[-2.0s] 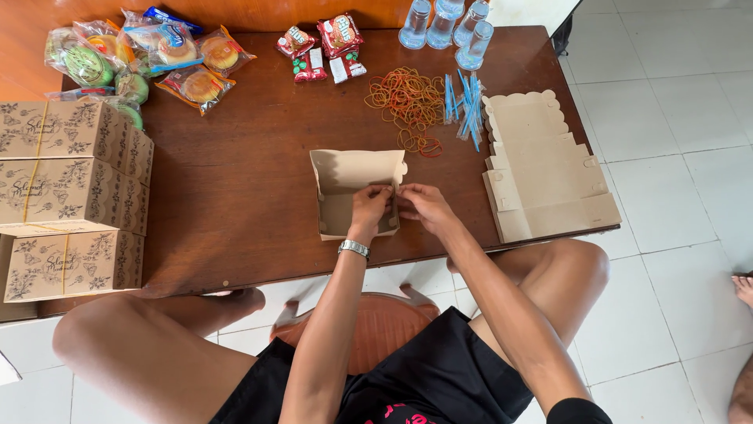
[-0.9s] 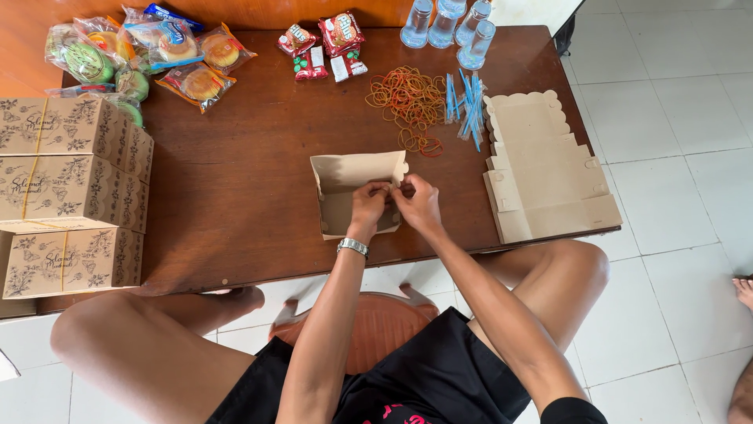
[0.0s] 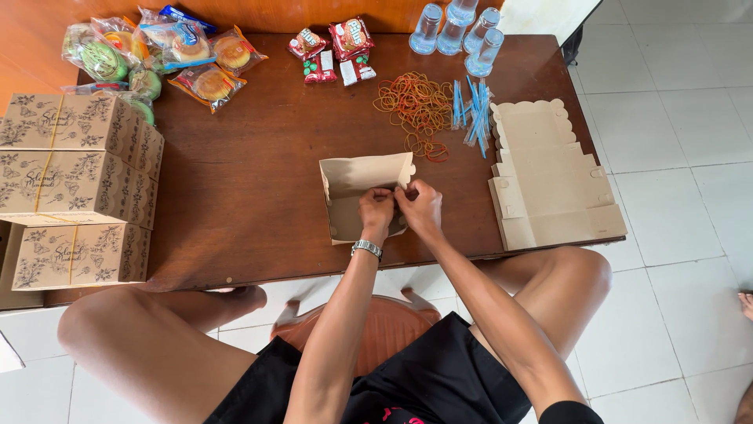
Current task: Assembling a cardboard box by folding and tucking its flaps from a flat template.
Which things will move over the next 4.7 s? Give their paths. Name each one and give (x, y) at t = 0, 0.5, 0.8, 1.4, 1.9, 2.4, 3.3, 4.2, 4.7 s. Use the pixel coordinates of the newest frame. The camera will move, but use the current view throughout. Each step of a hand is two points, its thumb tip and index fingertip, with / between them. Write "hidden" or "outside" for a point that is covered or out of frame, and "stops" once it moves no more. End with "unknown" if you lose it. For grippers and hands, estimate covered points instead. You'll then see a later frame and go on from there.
left hand: (390, 195)/(391, 195) (386, 204)/(377, 213) (339, 200)/(310, 199) (316, 192)/(320, 175) (314, 189)/(319, 167) (323, 195)/(322, 174) (322, 190)/(316, 177) (328, 194)/(322, 175) (316, 195)/(314, 173)
right hand: (398, 188)/(404, 191) (403, 189)/(409, 195) (398, 191)/(409, 194) (398, 190)/(406, 187) (411, 175)/(411, 157) (402, 176)/(407, 168) (375, 200)/(387, 202) (336, 185)/(334, 182) (338, 186)/(336, 185)

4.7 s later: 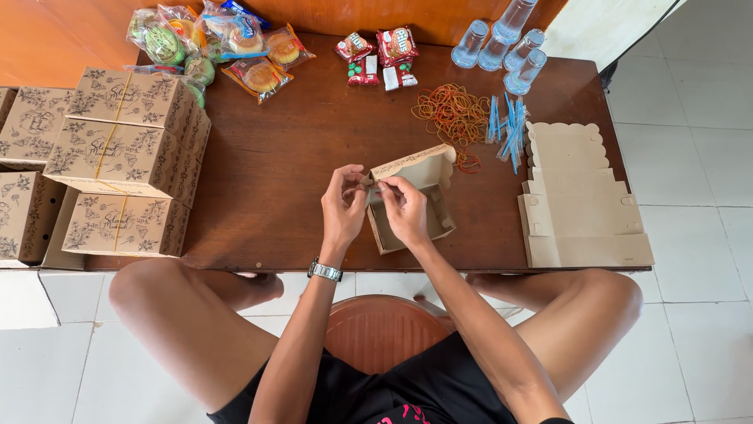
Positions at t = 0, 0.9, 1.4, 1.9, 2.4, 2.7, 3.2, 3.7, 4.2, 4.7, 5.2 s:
left hand: (359, 190)/(361, 169) (366, 190)/(369, 173) (370, 191)/(368, 175) (374, 191)/(370, 175) (373, 194)/(374, 178) (371, 198)/(375, 178) (380, 201)/(377, 178) (381, 196)/(377, 173) (381, 193)/(369, 172) (379, 196)/(372, 172) (385, 208)/(376, 175)
right hand: (381, 184)/(378, 183) (378, 192)/(381, 187) (379, 194)/(381, 188) (383, 195)/(380, 190) (381, 197)/(383, 190) (381, 196)/(381, 190) (387, 193)/(386, 192) (388, 187)/(388, 186) (387, 187)/(387, 185) (387, 188)/(385, 186) (391, 192)/(392, 188)

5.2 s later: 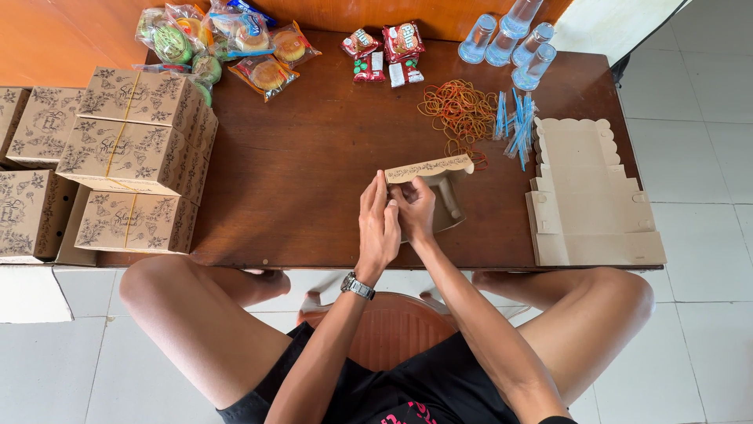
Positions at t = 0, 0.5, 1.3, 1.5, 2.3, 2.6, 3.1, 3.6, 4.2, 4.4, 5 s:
open brown cardboard box with scalloped lid: (425, 197) (421, 194) (395, 189) (390, 188) (386, 191) (383, 192) (380, 188) stops
left hand: (389, 205)/(380, 172) (389, 200)/(377, 168) (356, 171)/(354, 154) (346, 165)/(347, 151) (378, 187)/(372, 179) (434, 174)/(428, 164) (418, 177)/(424, 170) (414, 180)/(421, 173) (418, 181)/(423, 174) (423, 182)/(423, 177) (423, 184)/(424, 182)
right hand: (396, 189)/(397, 185) (392, 190)/(382, 180) (394, 200)/(385, 185) (443, 176)/(445, 170) (440, 174)/(439, 168) (436, 176)/(435, 170) (437, 177)/(433, 168) (431, 178)/(430, 173) stops

